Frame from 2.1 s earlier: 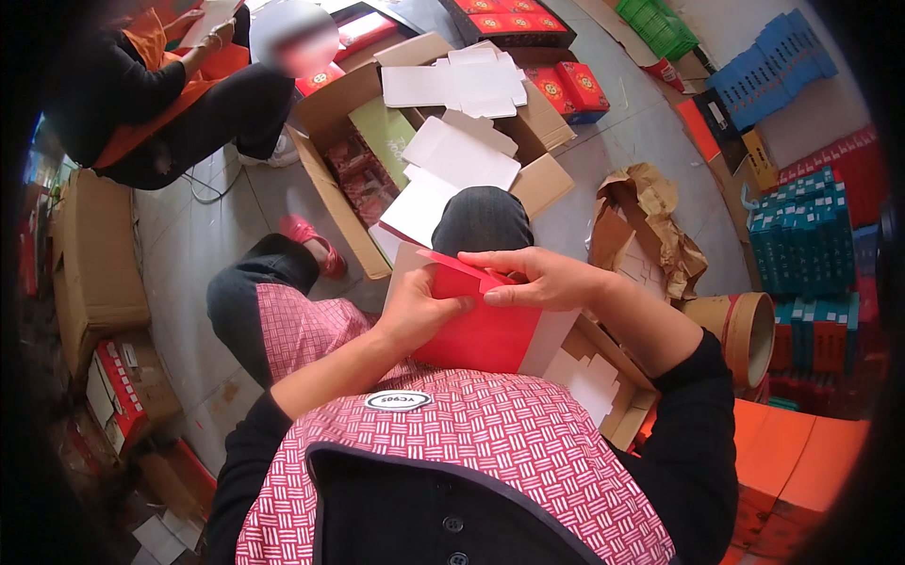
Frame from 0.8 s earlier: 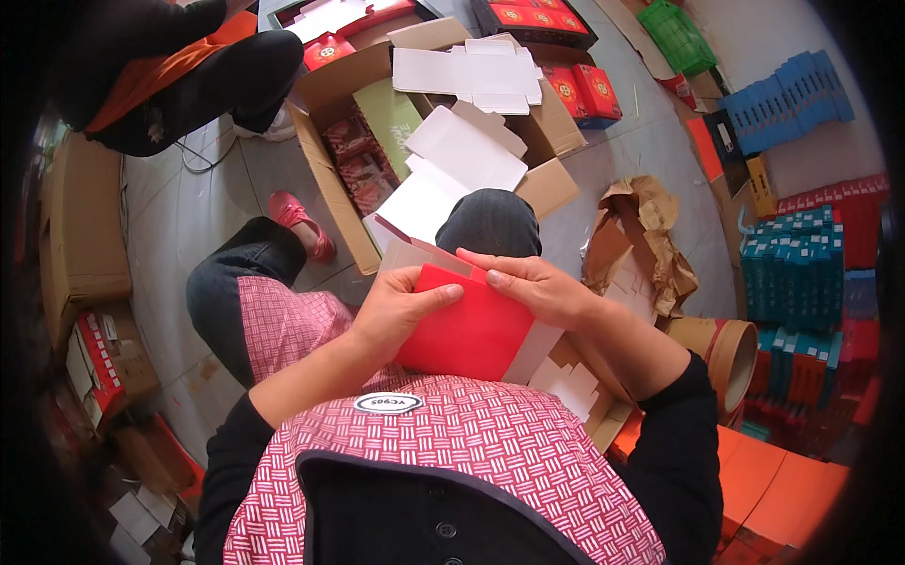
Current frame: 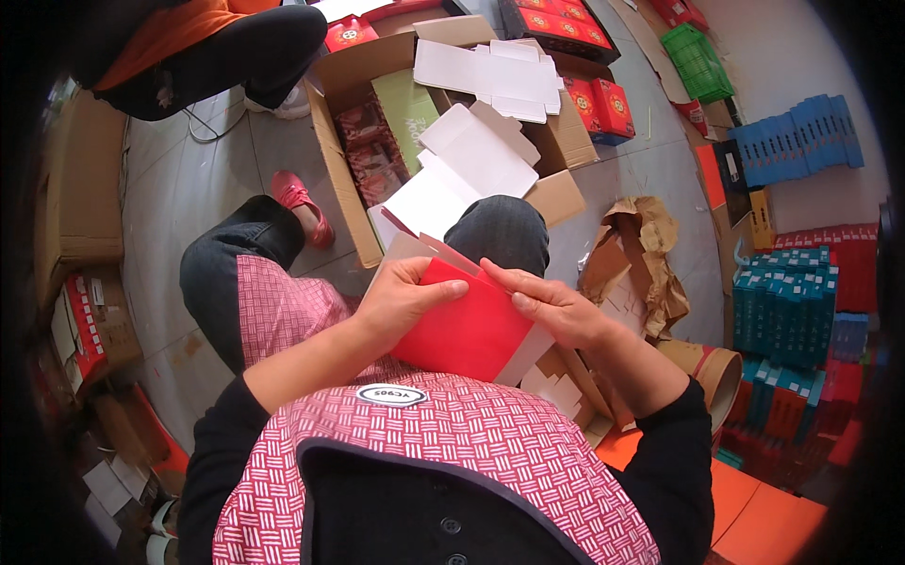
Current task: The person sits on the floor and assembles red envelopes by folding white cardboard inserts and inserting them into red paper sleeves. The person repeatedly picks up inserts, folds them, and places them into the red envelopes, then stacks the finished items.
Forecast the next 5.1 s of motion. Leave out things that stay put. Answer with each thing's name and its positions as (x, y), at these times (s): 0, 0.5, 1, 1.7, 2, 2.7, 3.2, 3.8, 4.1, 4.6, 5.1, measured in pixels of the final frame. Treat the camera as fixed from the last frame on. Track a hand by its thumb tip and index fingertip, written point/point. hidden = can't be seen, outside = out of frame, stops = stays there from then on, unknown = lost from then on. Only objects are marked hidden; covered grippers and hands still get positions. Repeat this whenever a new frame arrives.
red cardboard gift box: (464, 319) (460, 318) (457, 322) (455, 324) (453, 315) (474, 286) (475, 294) (485, 310) stops
left hand: (463, 286)/(466, 279) (468, 286)/(471, 282) (469, 289)/(473, 288) (467, 294)/(473, 290) (462, 274)/(457, 260) (446, 227)/(456, 206) (453, 225)/(463, 227) (475, 250)/(471, 239) (473, 256)/(462, 224) (478, 263)/(478, 223) (472, 256)/(472, 243)
right hand: (514, 299)/(484, 269) (520, 309)/(486, 282) (519, 315)/(484, 286) (519, 319)/(482, 293) (516, 307)/(488, 269) (541, 258)/(529, 242) (551, 257)/(535, 256) (495, 257)/(486, 241) (495, 251)/(486, 233) (489, 249)/(488, 236) (545, 262)/(535, 256)

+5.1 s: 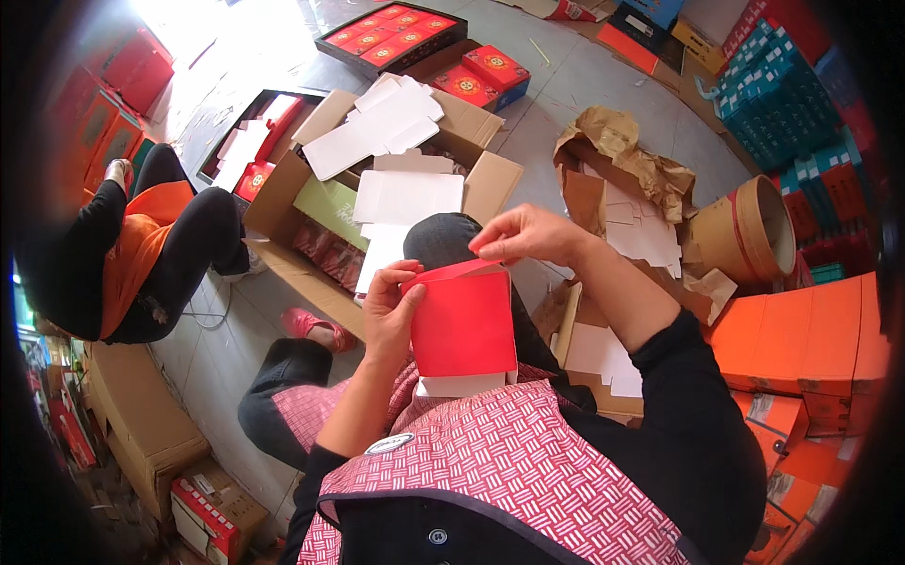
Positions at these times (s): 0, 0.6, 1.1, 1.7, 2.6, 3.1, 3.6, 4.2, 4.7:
red cardboard gift box: (462, 323) (472, 324) (470, 324) (456, 327) (431, 323) (406, 324) (355, 348) (197, 287) (197, 259)
left hand: (423, 286)/(415, 277) (472, 276)/(463, 272) (478, 274)/(469, 270) (425, 282)/(417, 264) (383, 291)/(383, 291) (355, 297)/(359, 300) (312, 321)/(301, 325) (166, 326)/(171, 319) (168, 309)/(172, 297)
right hand: (479, 249)/(473, 248) (483, 256)/(479, 246) (489, 251)/(490, 255) (490, 279)/(487, 245) (457, 267)/(450, 246) (419, 260)/(413, 249) (315, 280)/(308, 287) (322, 251)/(312, 239) (321, 249)/(322, 253)

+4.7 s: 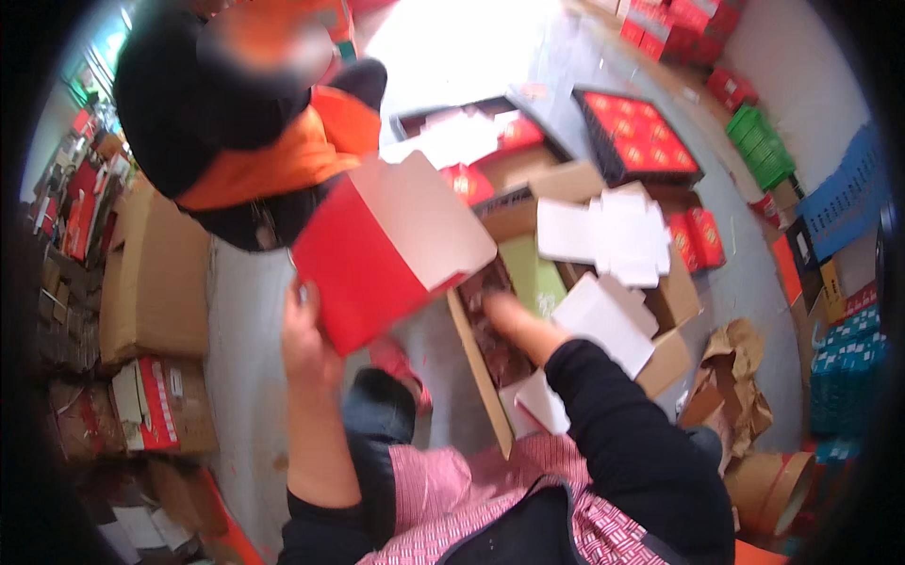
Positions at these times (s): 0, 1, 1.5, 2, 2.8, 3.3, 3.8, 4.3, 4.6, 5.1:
red cardboard gift box: (385, 251) (381, 256) (422, 255) (509, 489) (485, 464) (536, 487) (535, 489) (545, 518) (536, 516) (537, 511)
wrapped mooncake packet: (488, 294) (481, 294) (650, 216) hidden hidden hidden hidden hidden hidden hidden
left hand: (305, 281)/(314, 262) (305, 291)/(307, 276) (350, 281)/(338, 253) (443, 411)/(443, 359) (453, 521)/(452, 472) (494, 477)/(500, 449) (490, 468)/(508, 453) (507, 481)/(516, 482) (486, 486)/(483, 469) (518, 492)/(512, 479)
right hand: (479, 304)/(474, 306) (471, 318)/(472, 309) (692, 228)/(690, 191) unknown

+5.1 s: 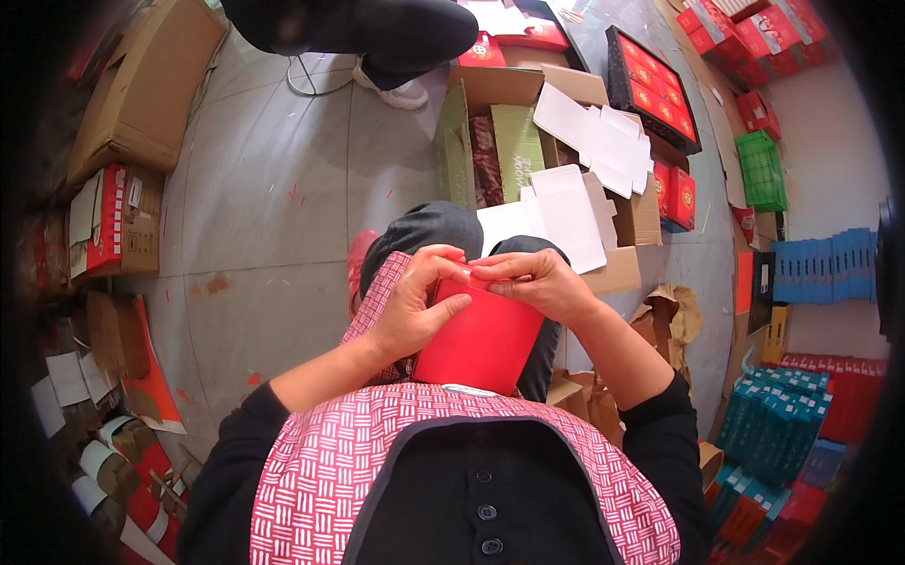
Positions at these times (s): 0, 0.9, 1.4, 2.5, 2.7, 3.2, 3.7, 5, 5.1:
red cardboard gift box: (479, 333) (472, 333) (474, 334) (478, 354) (476, 337) (478, 347) (477, 345) (441, 328) (451, 316)
left hand: (465, 303)/(464, 282) (454, 292)/(444, 287) (460, 292)/(449, 287) (502, 304)/(503, 282) (456, 311)/(462, 249) (468, 332)/(473, 293) (440, 293)/(460, 295) (406, 261)/(448, 281) (420, 245)/(461, 269)
right hand: (492, 290)/(476, 271) (539, 264)/(528, 256) (538, 286)/(536, 279) (527, 312)/(526, 305) (534, 312)/(535, 308) (537, 309)/(522, 309) (540, 310)/(523, 312) (480, 332)/(489, 309) (487, 317)/(500, 292)

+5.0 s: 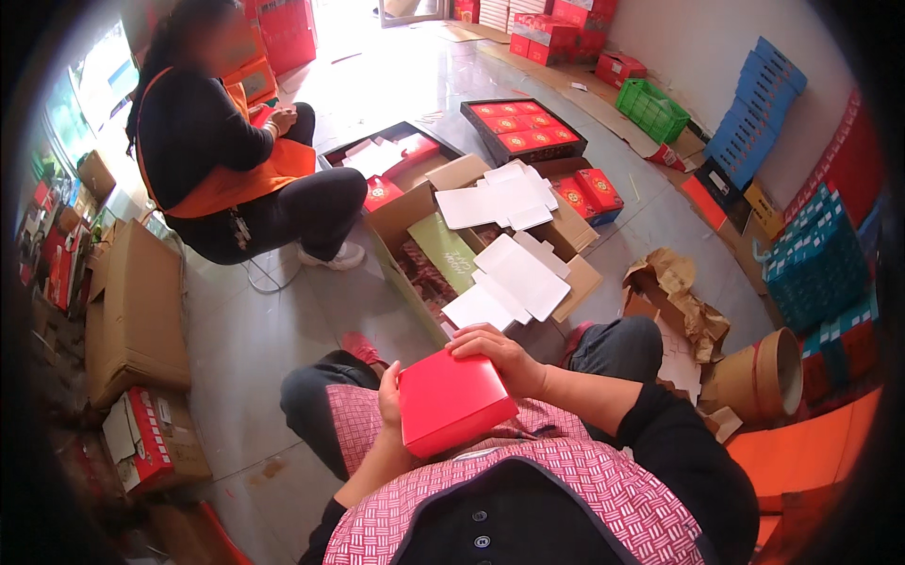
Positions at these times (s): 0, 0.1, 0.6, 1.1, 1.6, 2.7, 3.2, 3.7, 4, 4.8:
red cardboard gift box: (452, 401) (455, 390) (444, 245) (422, 218) (439, 257) (405, 173) stops
left hand: (395, 362)/(431, 360) (400, 347)/(436, 348) (426, 232)/(426, 237) (426, 208)/(421, 206) (407, 228)/(403, 234) (403, 234)/(408, 232) (407, 233)/(414, 237) (395, 229)/(406, 229) (406, 235)/(414, 238) (423, 243)/(427, 246)
right hand: (467, 377)/(458, 355) (467, 365)/(462, 342) (484, 237)/(467, 239) (427, 236)/(426, 227) (443, 199)/(425, 206) (425, 176)/(426, 176) (440, 236)/(461, 212) (467, 349)/(475, 317) (472, 353)/(480, 326) (493, 362)/(490, 340)

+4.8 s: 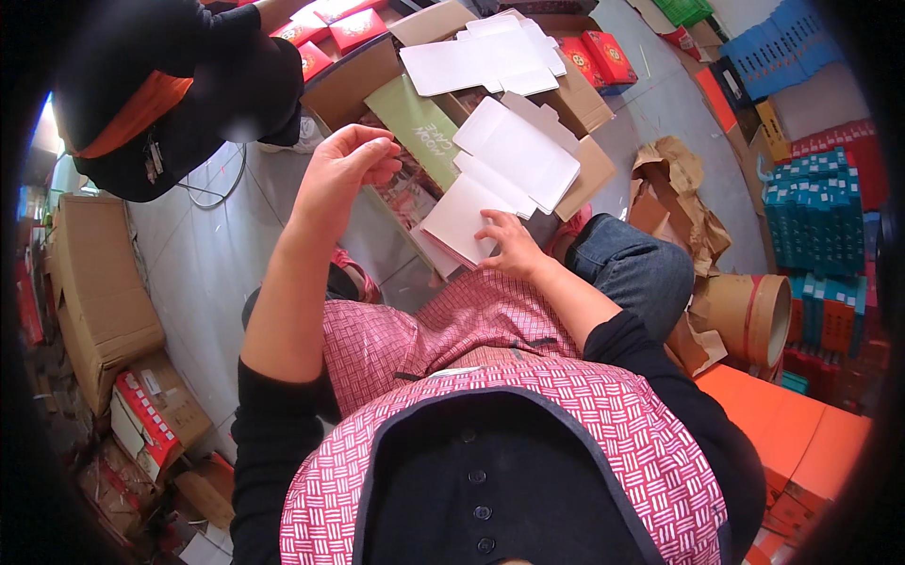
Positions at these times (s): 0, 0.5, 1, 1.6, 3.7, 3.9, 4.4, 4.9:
red and white box blank: (501, 172) (500, 175) (500, 173) (499, 173) (534, 322) (530, 314) stops
left hand: (385, 138)/(392, 139) (392, 139)/(398, 139) (399, 141)/(403, 142) (398, 145)/(402, 144) (498, 299)/(498, 275) (492, 303)/(460, 251) (498, 314)/(472, 264) (498, 316)/(468, 259)
right hand: (483, 265)/(479, 238) (492, 267)/(472, 238) (472, 265)/(459, 244) (504, 264)/(508, 258) (514, 262)/(474, 255) (531, 251)/(489, 238) (538, 263)/(486, 250) (533, 262)/(483, 247)

